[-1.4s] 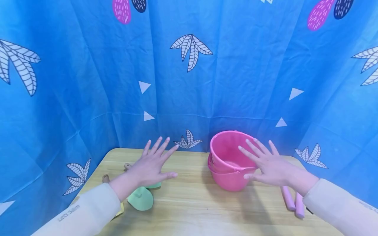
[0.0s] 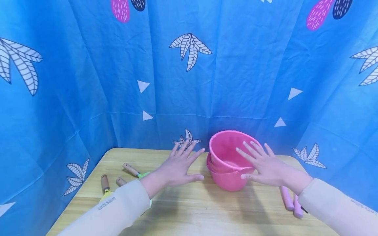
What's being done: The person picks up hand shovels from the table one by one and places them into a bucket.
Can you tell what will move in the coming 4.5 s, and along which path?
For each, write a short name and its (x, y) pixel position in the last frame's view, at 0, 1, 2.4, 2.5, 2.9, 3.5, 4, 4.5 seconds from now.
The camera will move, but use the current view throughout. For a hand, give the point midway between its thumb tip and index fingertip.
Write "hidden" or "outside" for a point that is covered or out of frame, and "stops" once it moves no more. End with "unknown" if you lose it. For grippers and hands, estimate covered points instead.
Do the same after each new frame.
left hand: (202, 163) (217, 165) (228, 173) unknown

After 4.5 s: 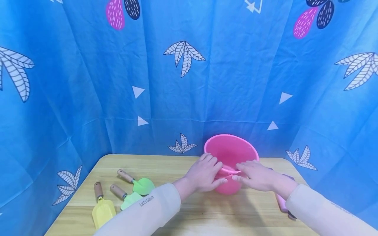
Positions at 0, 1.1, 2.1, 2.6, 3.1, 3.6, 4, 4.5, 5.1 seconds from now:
pink plastic bucket: (230, 165) (229, 165) (226, 167) (223, 167) (221, 169) (218, 170) (215, 170) (212, 171) (210, 172)
left hand: (221, 176) (219, 175) (216, 178) (214, 180) (211, 182) (209, 184) (206, 185) (203, 186) (201, 187)
right hand: (232, 173) (230, 176) (229, 182) (227, 183) (225, 185) (223, 186) (219, 187) (216, 188) (214, 188)

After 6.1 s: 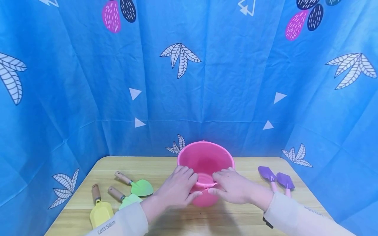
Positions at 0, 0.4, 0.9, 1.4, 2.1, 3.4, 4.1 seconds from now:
pink plastic bucket: (206, 174) (205, 176) (204, 177) (203, 179) stops
left hand: (196, 189) (197, 191) (195, 194) (195, 195) (194, 197) (194, 200) (194, 200)
right hand: (209, 190) (208, 192) (207, 194) (206, 197) (206, 198) (205, 201) (206, 201)

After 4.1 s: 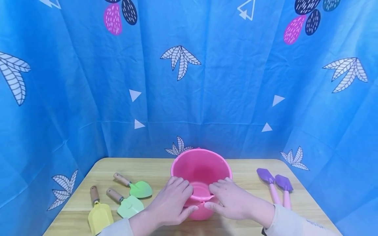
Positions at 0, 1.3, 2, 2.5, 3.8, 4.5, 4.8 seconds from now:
left hand: (193, 202) (194, 202) (189, 192) (174, 179) (134, 171) (118, 170) (113, 172)

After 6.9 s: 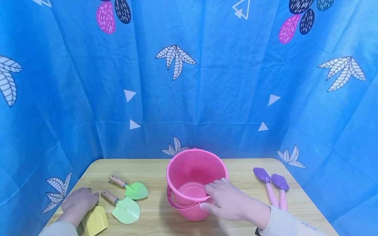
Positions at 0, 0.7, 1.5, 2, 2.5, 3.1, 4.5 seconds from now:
yellow shovel with wooden handle: (93, 212) (92, 211) (91, 210) (90, 210) (89, 209) (89, 207) (86, 207)
left hand: (88, 196) (85, 196) (86, 195) (88, 192) (87, 187) (85, 186) (84, 184)

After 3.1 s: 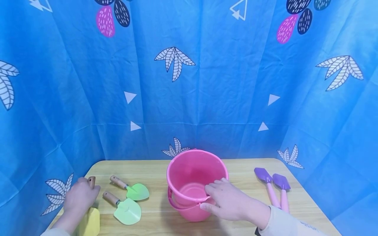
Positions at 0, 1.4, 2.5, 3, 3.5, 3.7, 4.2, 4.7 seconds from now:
yellow shovel with wooden handle: (90, 208) (88, 208) (87, 206) (89, 195) (102, 189) (106, 187) (119, 178) (127, 172)
left hand: (87, 187) (86, 186) (81, 182) (83, 174) (98, 168) (103, 165) (117, 157) (123, 152)

